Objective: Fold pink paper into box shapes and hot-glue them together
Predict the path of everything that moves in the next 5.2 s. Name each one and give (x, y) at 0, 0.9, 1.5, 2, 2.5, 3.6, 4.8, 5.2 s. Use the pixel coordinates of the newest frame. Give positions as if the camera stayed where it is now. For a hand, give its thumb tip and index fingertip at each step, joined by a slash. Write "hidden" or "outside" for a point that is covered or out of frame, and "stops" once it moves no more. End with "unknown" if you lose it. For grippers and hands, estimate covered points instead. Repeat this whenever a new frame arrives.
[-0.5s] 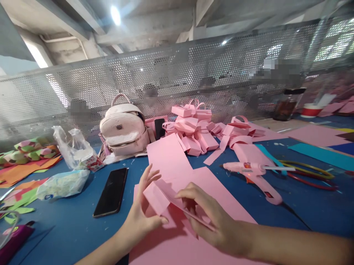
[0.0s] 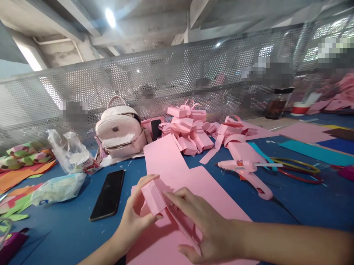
partly folded pink paper box: (166, 206) (171, 208) (172, 210) stops
left hand: (162, 214)/(156, 178) (163, 214)/(158, 179) (167, 220)/(162, 183) (167, 221)/(162, 183) stops
right hand: (179, 253)/(164, 193) outside/(172, 194) (194, 241)/(168, 192) (192, 240)/(168, 195) (191, 237)/(167, 195) (191, 235)/(167, 194) stops

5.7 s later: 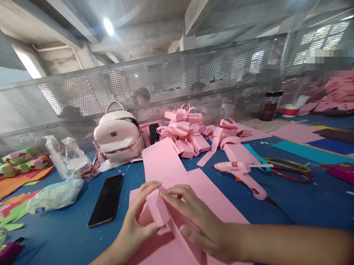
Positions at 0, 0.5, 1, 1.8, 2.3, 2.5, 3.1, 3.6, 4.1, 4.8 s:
partly folded pink paper box: (167, 213) (166, 212) (167, 212) (166, 211) (164, 204) (163, 200) (169, 196) (170, 197) stops
left hand: (164, 223)/(159, 186) (162, 219)/(156, 184) (163, 219)/(158, 185) (162, 213)/(156, 183) (160, 211)/(151, 181) (162, 211)/(153, 182) (157, 205)/(159, 192) (155, 209)/(159, 198) stops
right hand: (182, 233)/(161, 195) (183, 233)/(161, 197) (182, 233)/(162, 194) (179, 230)/(159, 197) (169, 225)/(162, 198) (168, 209)/(165, 197) (175, 190)/(171, 191) (174, 190)/(176, 194) (174, 190)/(176, 194) (176, 192)/(174, 198)

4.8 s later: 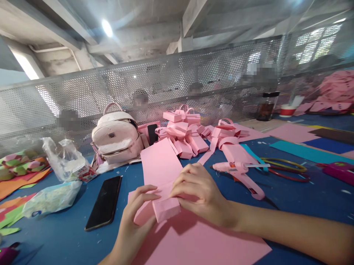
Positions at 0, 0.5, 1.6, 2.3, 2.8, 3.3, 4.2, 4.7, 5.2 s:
partly folded pink paper box: (168, 201) (168, 203) (168, 214) (168, 214) (167, 213) (172, 222) (172, 228) stops
left hand: (154, 211)/(159, 200) (157, 213)/(161, 203) (163, 218)/(169, 204) (166, 219)/(170, 203) (166, 219)/(170, 203) (167, 224)/(178, 207) (169, 227)/(182, 215) stops
right hand: (174, 193)/(171, 199) (173, 195)/(173, 203) (176, 201)/(168, 207) (175, 199)/(169, 206) (174, 198)/(171, 207) (174, 203)/(166, 210) (171, 209)/(163, 214) (174, 211)/(168, 218) (174, 212)/(171, 219)

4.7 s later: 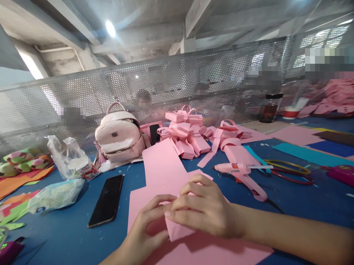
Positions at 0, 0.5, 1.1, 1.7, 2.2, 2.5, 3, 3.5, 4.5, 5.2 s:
partly folded pink paper box: (177, 228) (177, 227) (176, 228) (176, 226) (175, 231) (176, 230) (176, 223) (172, 209) (173, 210) (173, 202)
left hand: (172, 226)/(185, 212) (171, 228)/(185, 215) (172, 226)/(185, 214) (175, 228)/(186, 214) (177, 227)/(185, 212) (176, 227)/(185, 211) (178, 227)/(186, 213) (160, 214)/(171, 197) (162, 213)/(172, 199) (162, 209)/(169, 196)
right hand: (178, 210)/(171, 216) (178, 210)/(174, 217) (176, 209)/(168, 214) (177, 206)/(177, 216) (171, 212)/(167, 217) (173, 213)/(169, 218) (179, 205)/(181, 216) (178, 196)/(171, 201) (171, 202)/(174, 207) (173, 193)/(173, 198)

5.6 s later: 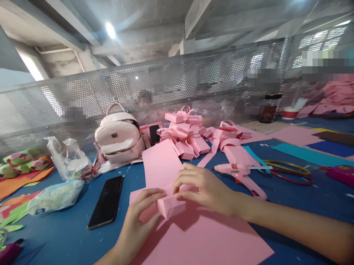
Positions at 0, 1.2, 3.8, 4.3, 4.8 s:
partly folded pink paper box: (172, 200) (150, 164) (141, 165) stops
left hand: (161, 209)/(168, 195) (134, 178)/(134, 173) (125, 178)/(127, 173) stops
right hand: (173, 192)/(176, 196) (160, 208)/(160, 211) (149, 180)/(149, 173) (148, 181)/(148, 174) unknown

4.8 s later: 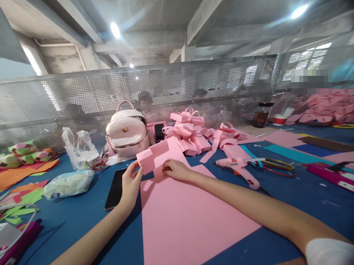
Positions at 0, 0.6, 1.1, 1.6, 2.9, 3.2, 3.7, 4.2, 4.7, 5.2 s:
partly folded pink paper box: (157, 155) (160, 156) (162, 157) (163, 157) (163, 157) (164, 157) (166, 158) (172, 159) (179, 168) (181, 165)
left hand: (144, 165)/(144, 162) (147, 166)/(147, 163) (150, 167)/(150, 163) (150, 167)/(150, 163) (151, 167)/(151, 164) (152, 167)/(151, 164) (155, 167)/(153, 164) (159, 172)/(158, 167) (162, 179)/(168, 171) (179, 192)/(161, 160)

